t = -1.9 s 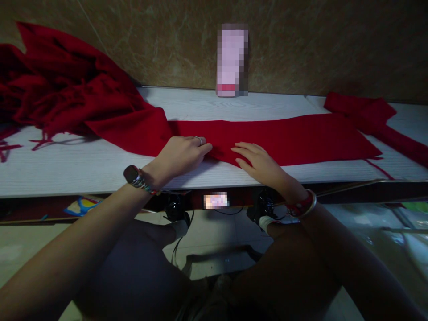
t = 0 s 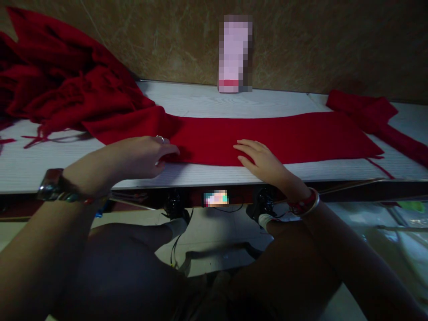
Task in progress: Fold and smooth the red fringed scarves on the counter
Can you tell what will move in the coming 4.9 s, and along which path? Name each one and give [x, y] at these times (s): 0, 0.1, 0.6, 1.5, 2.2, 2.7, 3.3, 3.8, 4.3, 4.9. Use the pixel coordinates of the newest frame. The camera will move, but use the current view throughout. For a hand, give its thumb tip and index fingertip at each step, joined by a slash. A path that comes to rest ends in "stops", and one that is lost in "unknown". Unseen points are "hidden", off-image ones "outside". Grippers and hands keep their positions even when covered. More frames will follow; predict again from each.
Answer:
red fringed scarf: [219, 140] [219, 141] [219, 142] [218, 142] [218, 142] [218, 142] [220, 142] [223, 142] [222, 142] [228, 141]
left hand: [163, 160]/[178, 156] [180, 162]/[189, 154] [203, 157]/[205, 141] [192, 147]/[186, 144] [204, 154]/[196, 137] [207, 147]/[206, 132] unknown
right hand: [239, 157]/[230, 147] [239, 157]/[230, 147] [229, 154]/[223, 142] unknown

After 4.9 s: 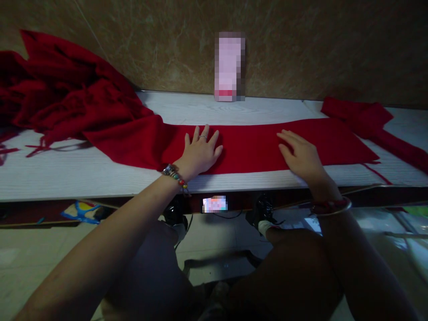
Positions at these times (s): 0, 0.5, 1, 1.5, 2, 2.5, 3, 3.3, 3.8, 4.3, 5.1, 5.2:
left hand: [220, 146]/[216, 132] [220, 158]/[222, 145] [228, 159]/[229, 144] [225, 163]/[223, 147] [215, 156]/[210, 140] [212, 164]/[211, 148] [198, 173]/[204, 154] [188, 169]/[197, 161] [182, 171]/[196, 165] [181, 163]/[188, 163] [179, 170]/[184, 172] [179, 170]/[184, 173]
right hand: [278, 145]/[269, 134] [249, 160]/[243, 147] [263, 154]/[260, 140] [261, 155]/[257, 143] [252, 152]/[249, 137] [252, 161]/[246, 148] [219, 166]/[211, 156] [207, 173]/[200, 168] [211, 172]/[205, 172] [209, 172]/[200, 167] [208, 167]/[205, 172] [208, 166]/[205, 171]

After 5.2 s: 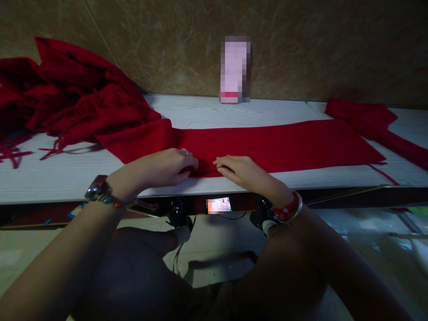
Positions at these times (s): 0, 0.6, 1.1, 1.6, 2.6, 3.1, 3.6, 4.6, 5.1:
left hand: [188, 172]/[192, 175] [189, 171]/[193, 175] [191, 176]/[195, 180] [196, 180]/[206, 163] [216, 175]/[223, 162] [213, 164]/[210, 145] [209, 162]/[204, 146] [215, 158]/[213, 144] [220, 167]/[215, 146]
right hand: [216, 168]/[213, 173] [217, 171]/[213, 175] [216, 173]/[214, 180] [221, 179]/[212, 178] [230, 166]/[229, 150] [234, 166]/[232, 151] [234, 166]/[231, 152] [225, 165]/[220, 150] [267, 160]/[260, 148]

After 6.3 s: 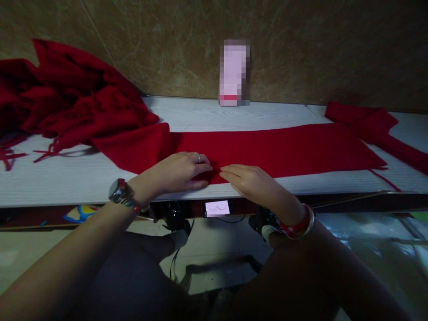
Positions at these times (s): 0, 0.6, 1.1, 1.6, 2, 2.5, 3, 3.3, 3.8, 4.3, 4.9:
left hand: [207, 182]/[212, 171] [208, 180]/[212, 171] [207, 176]/[211, 178] [205, 186]/[210, 186] [209, 184]/[213, 172] [209, 185]/[204, 185] [213, 171]/[216, 158] [214, 177]/[214, 155] [215, 175]/[212, 150] [217, 156]/[212, 141] [219, 146]/[209, 134]
right hand: [228, 179]/[220, 180] [232, 169]/[218, 170] [231, 172]/[225, 175] [231, 179]/[224, 185] [231, 178]/[226, 183] [230, 181]/[225, 187] [230, 181]/[225, 187] [233, 175]/[229, 180] [224, 171]/[223, 154] [238, 167]/[237, 151] [233, 157]/[231, 143]

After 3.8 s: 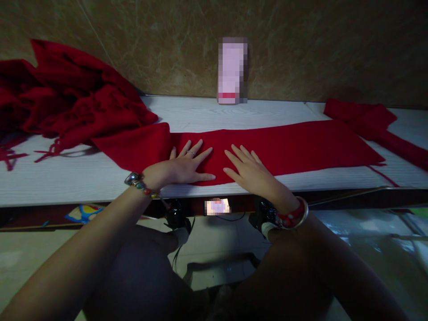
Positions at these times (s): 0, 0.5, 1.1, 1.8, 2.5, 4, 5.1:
red fringed scarf: [221, 154] [223, 156] [221, 156] [224, 156] [228, 156] [298, 149] [219, 138]
left hand: [215, 173]/[211, 149] [216, 154]/[211, 140] [218, 144]/[208, 133] [220, 153]/[221, 138] [236, 134]/[236, 132] [354, 111]/[357, 99] [221, 153]/[220, 132]
right hand: [223, 169]/[223, 152] [237, 165]/[236, 149] [232, 155]/[230, 141] [244, 180]/[234, 175] [254, 168]/[250, 173] [391, 148]/[373, 141] [276, 149]/[263, 145]

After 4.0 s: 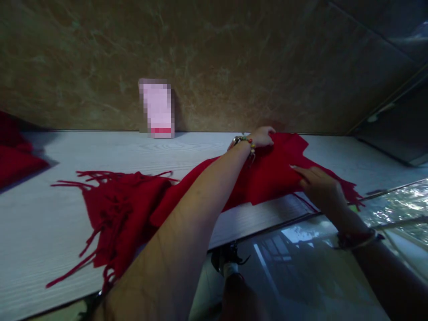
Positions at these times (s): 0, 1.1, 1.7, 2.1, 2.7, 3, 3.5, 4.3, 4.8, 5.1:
red fringed scarf: [237, 180] [138, 184] [112, 178] [117, 190] [111, 185] [118, 185] [113, 184] [113, 188] [123, 188] [120, 189]
left hand: [270, 146]/[272, 135] [138, 204]/[143, 174] outside/[55, 181] [80, 225]/[106, 193] [110, 203]/[127, 196] [122, 211]/[139, 198] [126, 212]/[143, 195] [121, 210]/[139, 197] [131, 221]/[157, 206] [131, 220]/[154, 207]
right hand: [301, 177]/[289, 170] [204, 190]/[195, 185] [209, 196]/[195, 191] [211, 199]/[200, 193] [200, 198]/[192, 195] [209, 200]/[196, 191] [213, 192]/[200, 188] [220, 201]/[209, 198] [223, 206]/[211, 204] [213, 206]/[200, 201]

